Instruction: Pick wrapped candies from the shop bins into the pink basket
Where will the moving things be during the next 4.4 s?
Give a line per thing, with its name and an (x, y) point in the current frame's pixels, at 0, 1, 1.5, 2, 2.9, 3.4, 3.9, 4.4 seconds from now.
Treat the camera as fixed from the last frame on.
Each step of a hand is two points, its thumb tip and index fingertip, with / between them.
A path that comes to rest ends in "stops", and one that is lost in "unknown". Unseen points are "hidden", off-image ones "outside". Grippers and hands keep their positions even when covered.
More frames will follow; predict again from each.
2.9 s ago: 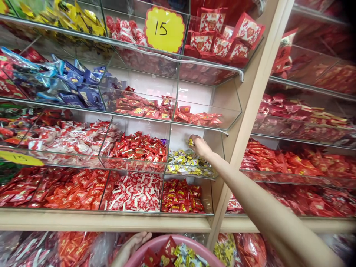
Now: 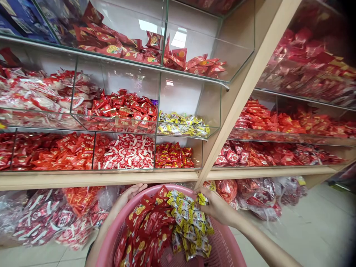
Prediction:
handful of yellow-and-white wrapped candies: (202, 200) (202, 210) hidden hidden hidden hidden hidden hidden
right hand: (201, 205)/(193, 193) (205, 213)/(196, 207) (204, 214)/(197, 205) (193, 220)/(191, 216) (207, 212)/(194, 198) (198, 215)/(185, 205) unknown

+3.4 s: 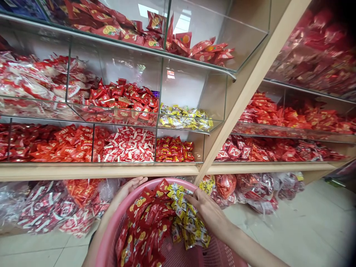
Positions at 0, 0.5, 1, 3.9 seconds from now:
left hand: (139, 182)/(142, 177) (139, 182)/(142, 177) (139, 182)/(142, 177) (95, 213)/(105, 201)

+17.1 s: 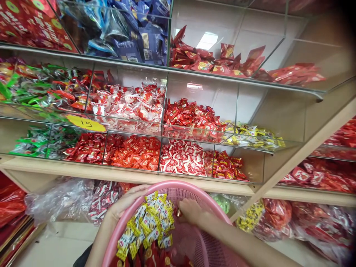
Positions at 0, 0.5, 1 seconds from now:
right hand: (182, 220)/(181, 210) (183, 216)/(179, 203) (181, 218)/(179, 206)

